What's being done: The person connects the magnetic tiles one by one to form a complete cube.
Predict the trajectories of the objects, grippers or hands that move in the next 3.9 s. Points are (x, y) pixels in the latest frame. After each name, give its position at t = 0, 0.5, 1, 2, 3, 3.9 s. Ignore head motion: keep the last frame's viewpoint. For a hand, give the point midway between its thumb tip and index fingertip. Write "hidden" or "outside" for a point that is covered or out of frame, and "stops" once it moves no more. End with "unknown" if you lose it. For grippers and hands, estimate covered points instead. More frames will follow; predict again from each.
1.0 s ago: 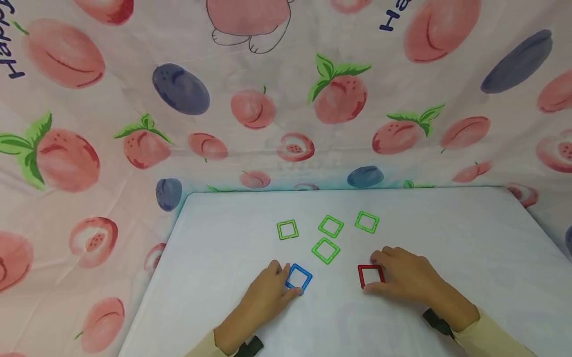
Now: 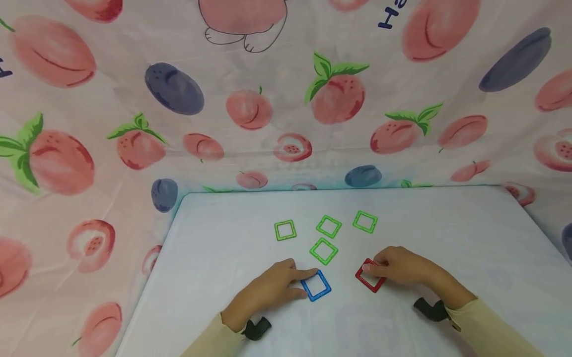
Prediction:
red square magnetic tile: (371, 275) (367, 270) (353, 271) (331, 275) (325, 274) (315, 272)
left hand: (315, 283) (316, 284) (316, 281) (318, 285) (316, 286) (309, 269)
right hand: (374, 275) (367, 269) (353, 270) (330, 274) (333, 275) (322, 269)

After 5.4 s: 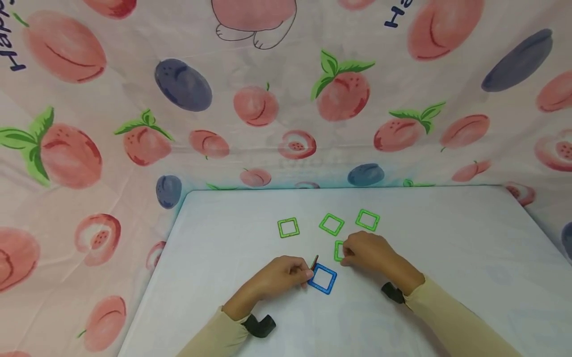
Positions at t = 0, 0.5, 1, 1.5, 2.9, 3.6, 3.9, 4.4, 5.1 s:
red square magnetic tile: (313, 269) (312, 268) (313, 267) (312, 268) (310, 273) (308, 279) stops
green square magnetic tile: (344, 252) (338, 252) (326, 259) (327, 259) (322, 262) (316, 265) stops
green square magnetic tile: (332, 224) (332, 224) (332, 224) (332, 224) (332, 224) (332, 224) (332, 224) (330, 224) (334, 237)
left hand: (313, 277) (312, 275) (313, 274) (312, 272) (311, 262) stops
right hand: (346, 262) (340, 257) (329, 257) (328, 259) (328, 261) (320, 253) (326, 232) (329, 233) (336, 247)

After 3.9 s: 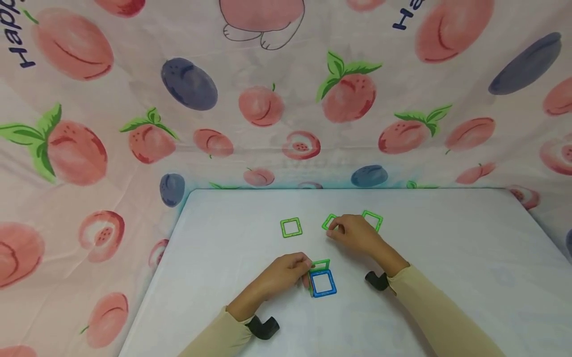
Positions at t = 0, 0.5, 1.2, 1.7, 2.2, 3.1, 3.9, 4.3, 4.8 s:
red square magnetic tile: (311, 280) (311, 280) (311, 279) (311, 279) (311, 280) (322, 292) (330, 291) stops
green square magnetic tile: (333, 224) (333, 224) (337, 238) (336, 268) (336, 275) (334, 268) stops
left hand: (314, 266) (313, 266) (313, 266) (313, 266) (313, 268) (317, 280) (325, 265) stops
right hand: (329, 233) (332, 234) (339, 248) (338, 270) (336, 275) (336, 268) (335, 262) (336, 264) (352, 234)

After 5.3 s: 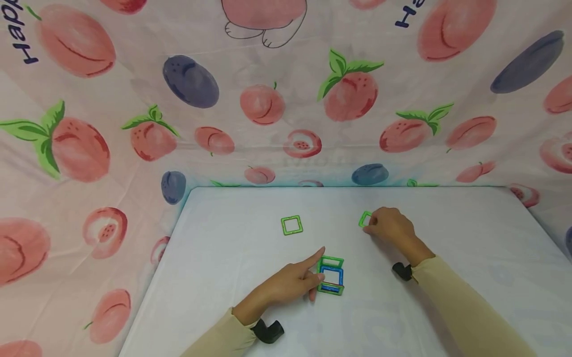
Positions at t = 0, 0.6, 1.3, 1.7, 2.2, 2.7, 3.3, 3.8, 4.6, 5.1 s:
green square magnetic tile: (369, 221) (363, 250) (353, 273) (348, 276) (344, 273) stops
right hand: (369, 230) (364, 256) (350, 271) (346, 272) (342, 271) (345, 267) (342, 272) (339, 266) stops

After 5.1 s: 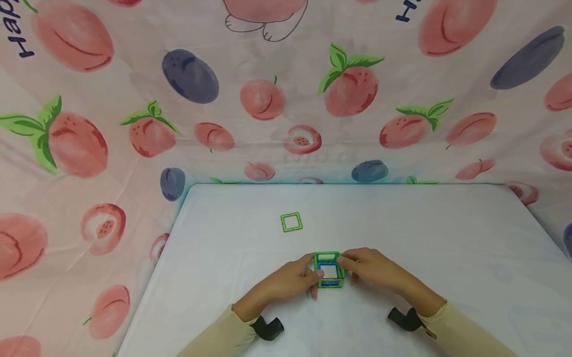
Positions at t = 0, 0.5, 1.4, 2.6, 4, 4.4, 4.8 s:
green square magnetic tile: (291, 222) (291, 222) (316, 225) (328, 258) (329, 265) stops
left hand: (326, 265) (323, 266) (322, 261) (318, 256) (320, 268) stops
right hand: (337, 262) (321, 231) (324, 234) (334, 273) (342, 268) (333, 249) (330, 253)

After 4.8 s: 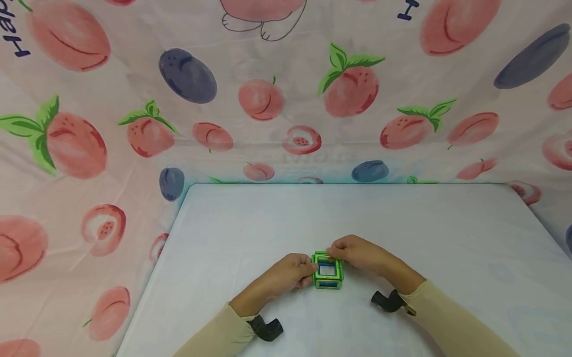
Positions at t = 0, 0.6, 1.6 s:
right hand: (330, 254) (339, 269) (337, 267)

